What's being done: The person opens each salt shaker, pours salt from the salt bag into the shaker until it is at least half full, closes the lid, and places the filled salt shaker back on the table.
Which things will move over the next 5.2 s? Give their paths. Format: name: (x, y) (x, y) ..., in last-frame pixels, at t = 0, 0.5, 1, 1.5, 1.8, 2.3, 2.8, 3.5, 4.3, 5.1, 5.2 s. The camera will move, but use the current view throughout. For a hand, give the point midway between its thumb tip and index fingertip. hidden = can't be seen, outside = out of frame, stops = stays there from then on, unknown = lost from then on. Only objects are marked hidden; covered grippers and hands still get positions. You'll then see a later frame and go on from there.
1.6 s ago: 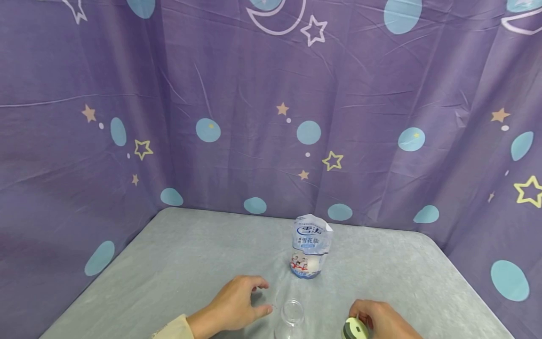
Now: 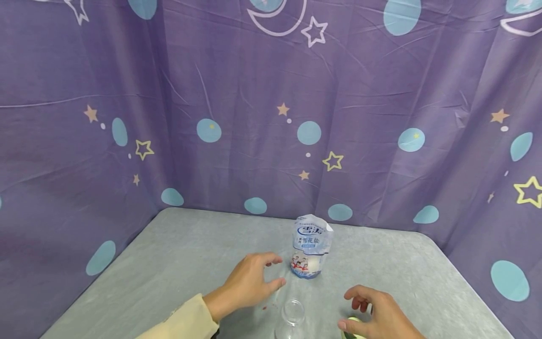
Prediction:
left hand: (278, 271) (283, 257) (287, 245) (291, 236) (294, 232) (299, 225) (303, 220) (305, 219) (304, 225) (313, 231) (313, 231)
right hand: (336, 311) (335, 308) (334, 303) (332, 301) (331, 299) (328, 292) (325, 283) (323, 270) (313, 268) (315, 276) (315, 276)

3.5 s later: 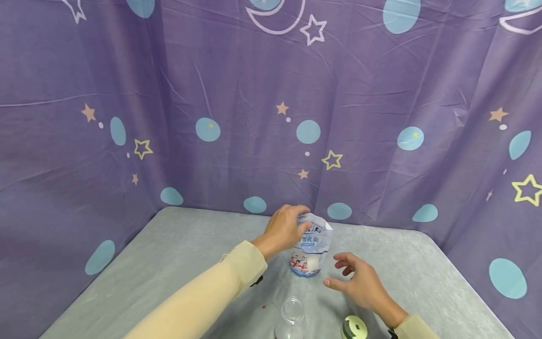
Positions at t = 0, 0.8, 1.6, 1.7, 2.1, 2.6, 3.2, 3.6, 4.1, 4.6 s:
blue and white salt bag: (309, 247) (310, 247) (313, 250) (313, 249) (314, 252) (319, 252) (323, 250) (325, 250) (327, 253) (328, 257)
left hand: (305, 218) (304, 224) (313, 230) (313, 230) (313, 229) (317, 228) (317, 225) (315, 225) (312, 229) (310, 234)
right hand: (322, 269) (313, 267) (314, 274) (314, 274) (314, 273) (316, 269) (321, 270) (323, 272) (328, 274) (332, 277)

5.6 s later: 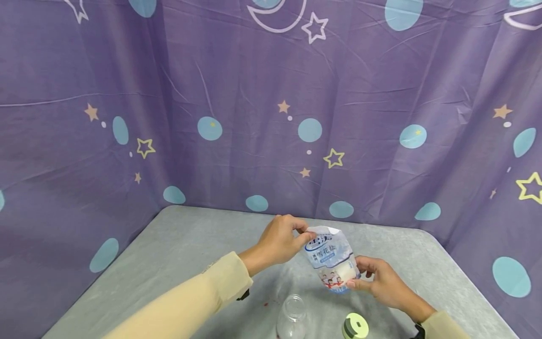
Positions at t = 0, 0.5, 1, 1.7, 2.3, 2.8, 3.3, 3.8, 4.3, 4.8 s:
blue and white salt bag: (331, 259) (333, 263) (336, 267) (339, 270) (341, 274) (342, 273) (342, 274) (341, 275) stops
left hand: (305, 241) (301, 247) (302, 251) (301, 258) (298, 265) (295, 269) (294, 273) (289, 278) (287, 280) (289, 284)
right hand: (340, 278) (344, 280) (351, 281) (357, 280) (359, 281) (363, 278) stops

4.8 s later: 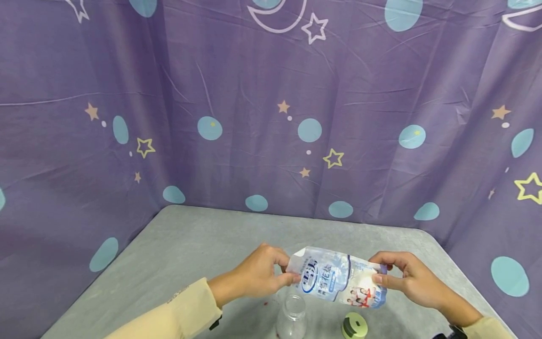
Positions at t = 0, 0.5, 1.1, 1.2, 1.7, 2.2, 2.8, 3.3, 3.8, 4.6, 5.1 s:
blue and white salt bag: (339, 277) (337, 278) (334, 278) (335, 278) (333, 278) (331, 279) (329, 278) (329, 277) stops
left hand: (289, 283) (288, 286) (284, 290) (284, 291) (283, 293) (285, 293) (286, 294) stops
right hand: (365, 275) (365, 274) (363, 272) (363, 272) (361, 269) (359, 267) (357, 263) (356, 263) (355, 263) (352, 261) (351, 261)

